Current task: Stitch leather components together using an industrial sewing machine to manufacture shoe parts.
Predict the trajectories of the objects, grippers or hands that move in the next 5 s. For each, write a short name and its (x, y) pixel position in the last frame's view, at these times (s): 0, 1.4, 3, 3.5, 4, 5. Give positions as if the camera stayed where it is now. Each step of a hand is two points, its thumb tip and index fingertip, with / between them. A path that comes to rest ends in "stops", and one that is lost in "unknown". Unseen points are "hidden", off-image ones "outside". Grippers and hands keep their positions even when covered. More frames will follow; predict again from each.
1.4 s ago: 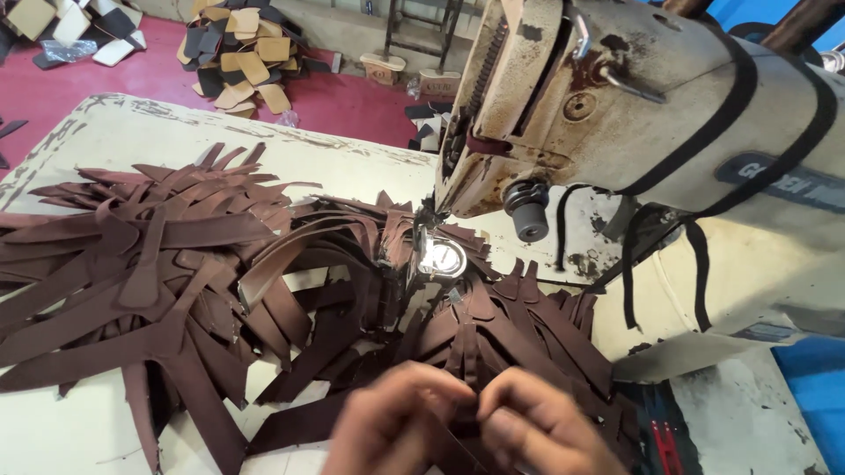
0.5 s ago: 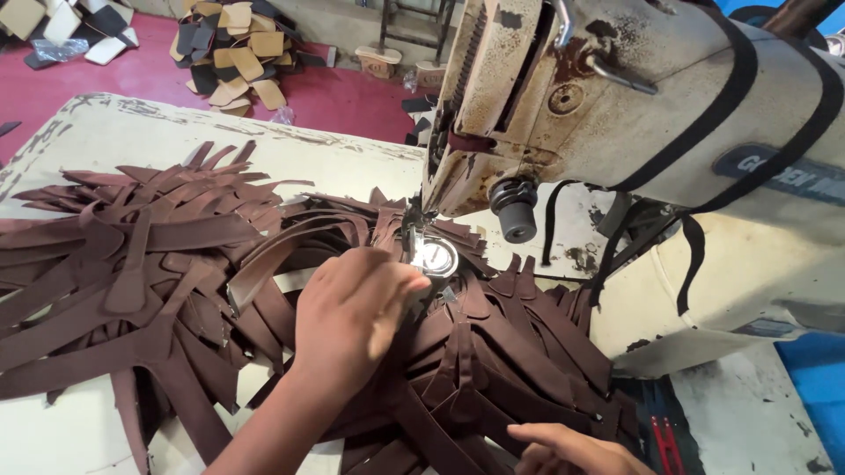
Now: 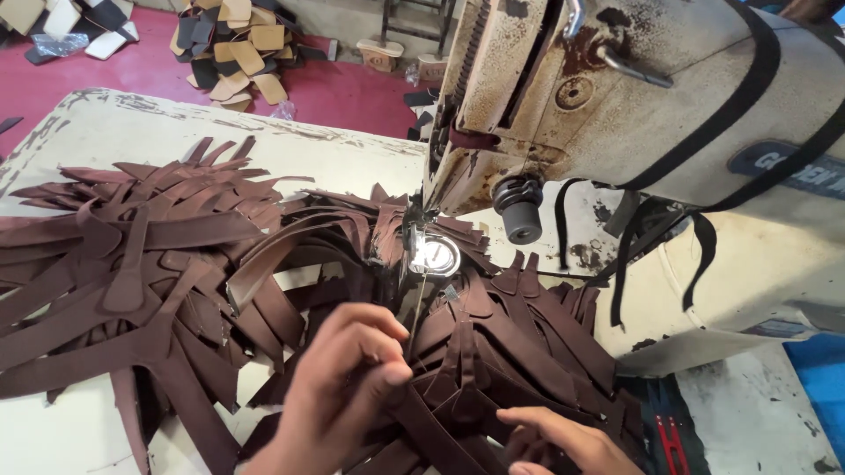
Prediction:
thin sewing thread: (417, 314) (463, 274) (418, 260) (410, 283) (414, 304) (381, 270)
left hand: (400, 364)/(388, 363) (423, 289)/(390, 300) (418, 282)/(405, 281) (408, 304)/(392, 304) (408, 324)/(400, 312) (365, 284)/(360, 301)
right hand: (517, 468)/(501, 412) (537, 283)/(525, 282) unknown

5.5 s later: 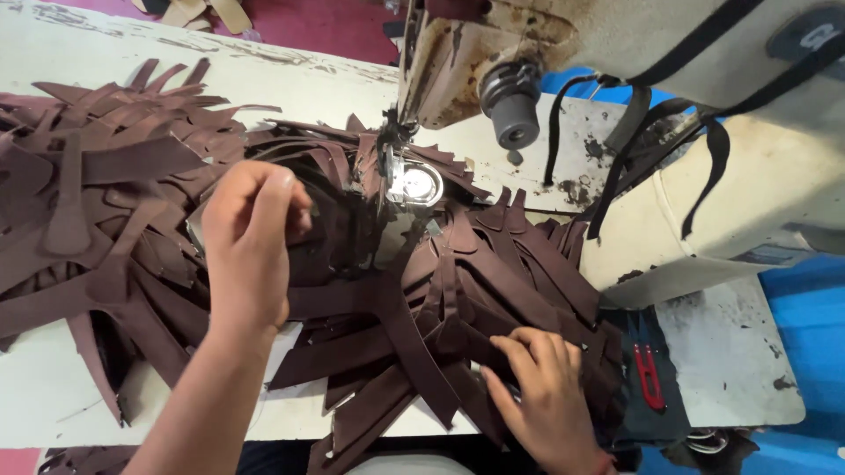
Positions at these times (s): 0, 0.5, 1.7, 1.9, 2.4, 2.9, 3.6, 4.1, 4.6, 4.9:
shiny metal bobbin cover plate: hidden hidden (480, 284) (447, 173) (431, 180) (438, 174) (407, 142) stops
brown Y-shaped leather strap: (382, 294) (382, 294) (382, 294) (382, 294) (375, 315) (406, 323) (390, 306) (386, 268) (397, 273) (403, 270)
thin sewing thread: (391, 270) (424, 352) hidden hidden hidden hidden hidden hidden hidden hidden
left hand: (285, 182)/(296, 200) (413, 358)/(406, 350) (389, 273)/(394, 232) (344, 212)/(344, 198) (385, 291)/(372, 261) (399, 313)/(384, 306) (382, 278)/(377, 273) (400, 189)/(390, 204) (398, 188)/(385, 202) (406, 203)/(388, 194)
right hand: (487, 377)/(496, 341) (480, 385)/(473, 359) (492, 300)/(493, 292) (472, 181)/(466, 160) (456, 177)/(448, 161) (459, 172)/(450, 158) (415, 223)/(393, 198) (425, 178)/(419, 143) (418, 170)/(426, 160) (425, 163)/(432, 160)

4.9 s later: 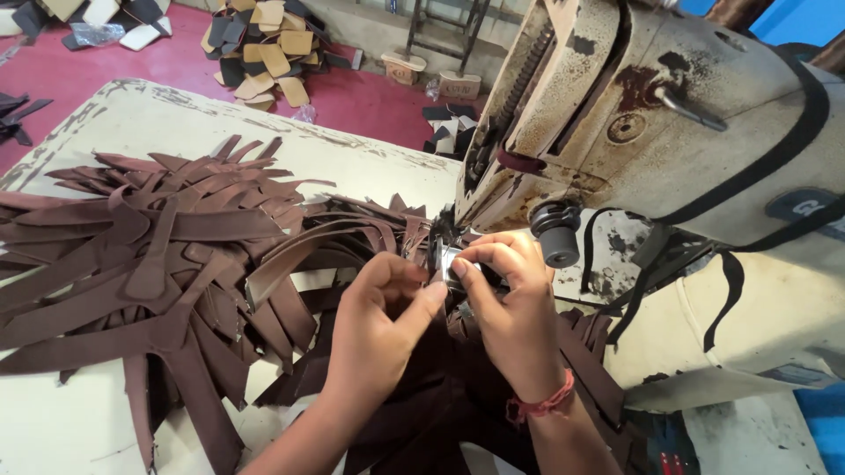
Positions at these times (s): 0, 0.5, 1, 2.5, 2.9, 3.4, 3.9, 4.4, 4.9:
brown Y-shaped leather strap: (437, 363) (433, 357) (423, 344) (426, 286) (431, 270) (422, 257) (419, 273) (421, 267) (419, 264)
left hand: (439, 295)/(424, 286) (427, 353)/(423, 333) (415, 350)/(412, 328) (412, 279)/(421, 258) (422, 260)/(441, 253) (411, 256)/(424, 244) (410, 270)/(406, 253) (404, 287)/(374, 278) (393, 273)/(383, 297)
right hand: (459, 263)/(466, 260) (457, 255)/(458, 255) (461, 239)/(448, 249) (442, 352)/(463, 306) (448, 325)/(467, 284) (460, 308)/(471, 267) (442, 358)/(450, 304) (475, 334)/(457, 289) (497, 276)/(464, 254)

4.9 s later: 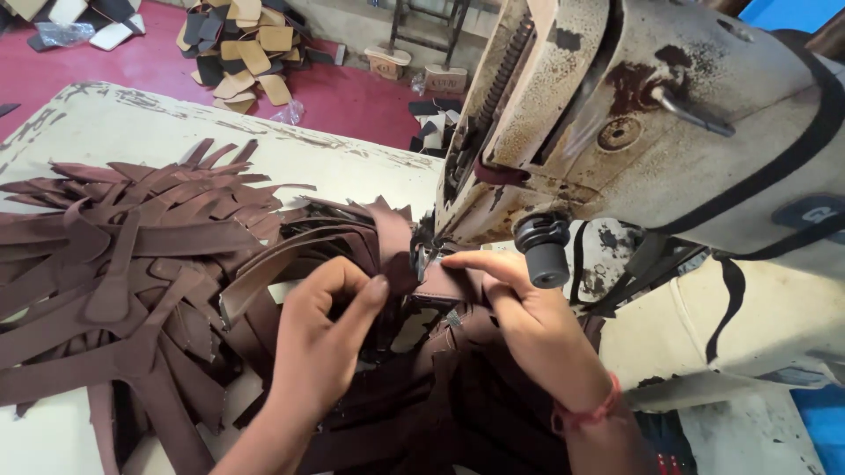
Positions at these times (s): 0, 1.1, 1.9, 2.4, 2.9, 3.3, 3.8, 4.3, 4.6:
brown Y-shaped leather strap: (405, 274) (398, 268) (379, 232) stops
brown Y-shaped leather strap: hidden hidden (435, 427) (446, 428) (437, 440) (417, 404) (409, 378) (413, 348) (421, 323)
left hand: (379, 283)/(369, 308) (407, 323)/(399, 330) (398, 321)/(396, 321) (413, 416)/(403, 407) (412, 469)/(417, 387) (418, 348)/(414, 372) (411, 306)/(416, 328) (399, 349)/(401, 313) (400, 314)/(407, 275)
right hand: (489, 283)/(454, 261) (434, 339)/(424, 290) (419, 426)/(415, 374) outside/(461, 452) (463, 449)/(475, 420) (446, 423)/(438, 393) (441, 392)/(433, 356) (436, 415)/(453, 353) (439, 391)/(460, 331)

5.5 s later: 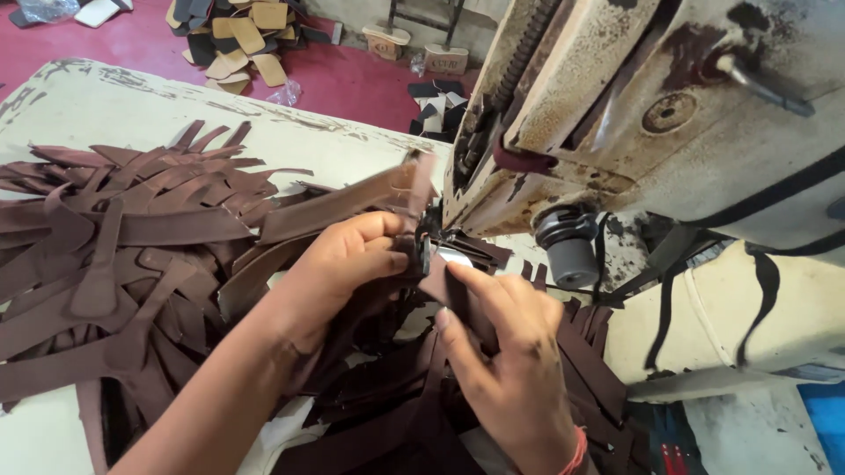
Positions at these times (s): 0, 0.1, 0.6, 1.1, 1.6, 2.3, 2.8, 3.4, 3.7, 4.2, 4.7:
brown Y-shaped leather strap: (416, 274) (407, 264) (414, 280) (412, 276) (406, 270) (402, 261) (398, 233) (378, 244) (399, 205) stops
brown Y-shaped leather strap: (422, 420) (422, 420) (422, 420) (422, 420) (422, 420) hidden hidden (424, 426) (435, 458) (419, 393) (418, 360)
left hand: (406, 259)/(423, 245) (402, 266)/(414, 240) (405, 276)/(388, 254) (387, 255)/(367, 239) (387, 276)/(365, 298) (421, 313)/(409, 323) (413, 346)/(405, 333) (396, 304)/(399, 275) (407, 348)/(407, 338) (428, 302)/(431, 352) (413, 334)/(404, 329)
right hand: (442, 320)/(454, 265) (446, 314)/(458, 260) (443, 352)/(446, 296) (462, 333)/(442, 285) (481, 269)/(451, 247) (440, 335)/(436, 273) (444, 335)/(434, 281) (424, 462)/(448, 407) (451, 452)/(456, 430) (450, 407)/(447, 377) (442, 396)/(446, 358)

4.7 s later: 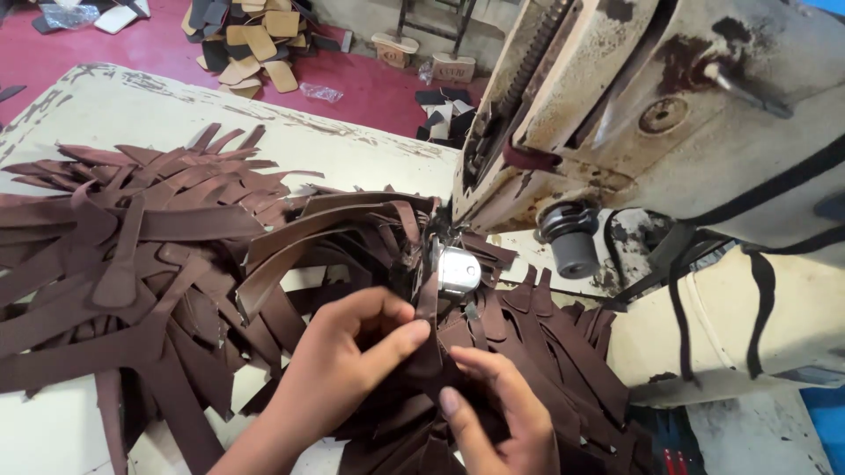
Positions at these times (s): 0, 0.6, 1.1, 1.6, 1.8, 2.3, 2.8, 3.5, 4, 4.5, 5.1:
brown Y-shaped leather strap: (425, 359) (429, 310) (423, 276) (412, 270) (414, 276) (428, 278) (412, 271) (409, 268) (412, 240) (395, 247) (386, 235)
left hand: (420, 333)/(411, 329) (413, 302)/(417, 264) (421, 261)/(439, 250) (408, 272)/(409, 246) (416, 279)/(399, 261) (413, 269)/(410, 248) (389, 276)/(372, 284) (422, 316)/(403, 327) (419, 399)/(414, 334) (408, 356)/(405, 306) (415, 350)/(421, 386)
right hand: (448, 397)/(452, 359) (444, 383)/(468, 328) (436, 350)/(463, 299) (459, 324)/(463, 271) (431, 361)/(446, 305) (466, 350)/(455, 299) (494, 292)/(461, 259) (444, 324)/(440, 279) (450, 338)/(441, 287) (442, 440)/(455, 402) (457, 452)/(460, 432)

